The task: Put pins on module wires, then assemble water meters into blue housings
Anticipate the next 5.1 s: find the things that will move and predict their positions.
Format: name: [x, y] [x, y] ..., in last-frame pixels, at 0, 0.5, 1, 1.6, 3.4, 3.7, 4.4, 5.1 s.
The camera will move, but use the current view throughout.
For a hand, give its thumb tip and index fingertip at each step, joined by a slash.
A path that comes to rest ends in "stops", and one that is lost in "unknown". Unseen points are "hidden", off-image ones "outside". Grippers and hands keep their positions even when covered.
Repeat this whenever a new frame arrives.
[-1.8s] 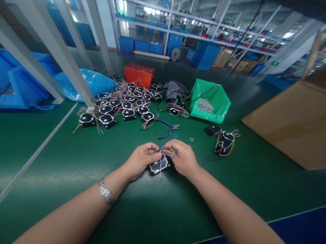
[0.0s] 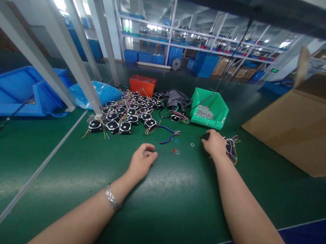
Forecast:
black module with colored wires: [206, 137] [153, 158] [155, 154] [157, 158] [150, 152] [150, 153] [149, 147] [156, 152]
handful of small silver pins: hidden hidden hidden hidden hidden [206, 111] [178, 145] [177, 145]
small blue ring: [176, 141] [176, 140] [176, 139] hidden hidden hidden [150, 143] hidden
left hand: [156, 151]/[153, 147] [161, 153]/[161, 149] [156, 145]/[159, 149] [159, 147]/[162, 150] [158, 150]/[158, 152] [157, 149]/[157, 152] [147, 139]/[155, 141] [161, 159]/[158, 147]
right hand: [203, 138]/[207, 131] [166, 152]/[166, 139] [176, 138]/[175, 140] [160, 151]/[157, 150] [198, 110]/[200, 111] [203, 104]/[205, 106] [179, 140]/[180, 140] [170, 150]/[172, 148]

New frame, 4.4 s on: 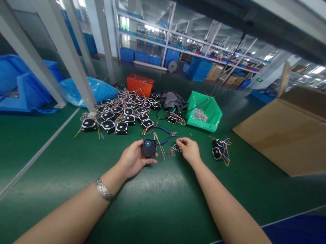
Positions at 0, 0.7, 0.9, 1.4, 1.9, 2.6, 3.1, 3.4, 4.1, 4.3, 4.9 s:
black module with colored wires: [149, 148] [154, 154] [154, 154] [155, 155] [151, 151] [154, 155] [157, 159] [157, 159] [152, 149] [153, 150] [159, 162]
left hand: [145, 140]/[153, 142] [158, 160]/[156, 148] [158, 160]/[156, 149] [159, 160]/[155, 151] [154, 156]/[151, 141] [158, 167]/[158, 148] [159, 170]/[162, 152] [159, 170]/[162, 152] [155, 158]/[154, 142] [152, 151]/[155, 141] [162, 161]/[161, 152]
right hand: [176, 141]/[177, 141] [168, 151]/[169, 149] [168, 152]/[168, 154] [166, 154]/[162, 154] [167, 151]/[170, 153] [168, 152]/[165, 151] [167, 151]/[164, 152] [167, 152]/[162, 153] [183, 143]/[178, 139] [190, 147]/[192, 146] [177, 145]/[174, 146]

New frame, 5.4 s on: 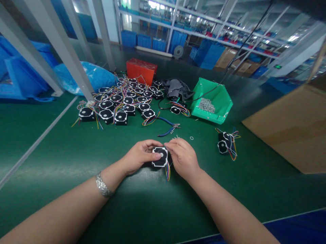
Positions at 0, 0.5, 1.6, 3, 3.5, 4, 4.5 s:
black module with colored wires: [159, 157] [156, 152] [159, 163] [132, 132] [135, 117] stops
black module with colored wires: [223, 147] [223, 147] [223, 147] [226, 145] [216, 129] [149, 148] [150, 148]
left hand: [163, 157]/[163, 147] [160, 147]/[154, 143] [165, 158]/[163, 141] [136, 128]/[131, 124] [159, 147]/[156, 135] [151, 138]/[153, 137] [155, 142]/[153, 141]
right hand: [169, 147]/[163, 145] [185, 137]/[186, 136] [165, 151]/[163, 151] [221, 137]/[226, 135] [212, 129]/[220, 116] [173, 141]/[172, 134] [181, 141]/[181, 142]

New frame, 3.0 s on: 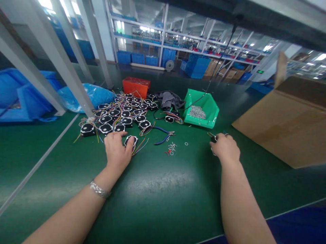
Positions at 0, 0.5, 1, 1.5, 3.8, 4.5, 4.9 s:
black module with colored wires: [130, 142] [132, 129] stops
black module with colored wires: [216, 147] [202, 133] [145, 155] [147, 155] [152, 152] [170, 142] [174, 141]
bunch of small blue rings: hidden hidden hidden hidden hidden [122, 128] [159, 144]
left hand: [133, 138]/[129, 135] [155, 154]/[151, 143] [147, 147]/[149, 146] [151, 150]/[149, 149] [80, 100]/[76, 98] [125, 128]/[127, 128] [158, 142]/[161, 143]
right hand: [211, 140]/[216, 138] [200, 134]/[205, 122] [167, 147]/[166, 141] [176, 148]/[176, 148] [153, 154]/[153, 148] [170, 142]/[173, 137] [172, 140]/[175, 135]

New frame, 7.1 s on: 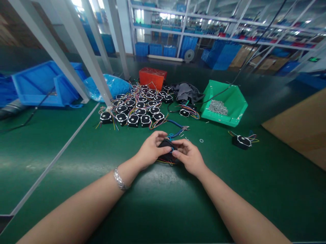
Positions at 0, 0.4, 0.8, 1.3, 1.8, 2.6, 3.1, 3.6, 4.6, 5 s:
black module with colored wires: [167, 150] [166, 152] [161, 145] [163, 145] [164, 146] [160, 136] [165, 141] [169, 146] stops
small blue ring: [172, 150] [170, 147] [167, 145] [164, 142] [163, 138] [160, 132] hidden hidden hidden hidden
left hand: [172, 149]/[169, 136] [174, 150]/[172, 143] [169, 140]/[167, 140] [164, 132]/[166, 137] [170, 139]/[168, 139] [163, 137]/[164, 133] [170, 144]/[170, 138] [172, 150]/[175, 139] [167, 155]/[169, 137] [168, 157]/[171, 139]
right hand: [171, 152]/[172, 144] [172, 148]/[170, 145] [193, 138]/[191, 135] [187, 145]/[184, 140] [189, 142]/[185, 144] [185, 141]/[183, 139] [180, 143]/[184, 141] [177, 145]/[180, 144] [179, 144]/[180, 145] [180, 144]/[178, 145]

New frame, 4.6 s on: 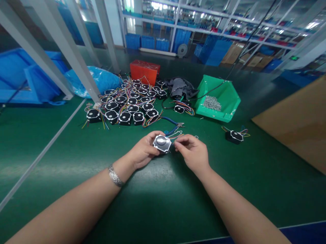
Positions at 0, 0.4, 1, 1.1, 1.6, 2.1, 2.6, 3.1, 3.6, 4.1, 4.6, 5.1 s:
black module with colored wires: [162, 144] [164, 145] [162, 140] [159, 137] [163, 152] [164, 152] [158, 141] [166, 158] [166, 158] [165, 152] [147, 139] [135, 130]
left hand: [162, 154]/[164, 135] [164, 156]/[166, 137] [161, 148]/[162, 132] [158, 139]/[160, 128] [169, 151]/[167, 142] [169, 151]/[167, 143] [159, 134]/[157, 135] [170, 156]/[169, 135] [171, 151]/[170, 136] [169, 143]/[165, 133] [153, 131]/[148, 124] [156, 140]/[158, 136]
right hand: [175, 142]/[176, 143] [176, 142]/[174, 143] [177, 141]/[174, 141] [181, 139]/[179, 139] [180, 142]/[178, 137] [175, 145]/[170, 138] [167, 152]/[171, 149] [179, 140]/[175, 139] [172, 144]/[170, 146] [175, 142]/[169, 138] [220, 130]/[229, 123] [223, 134]/[230, 130]

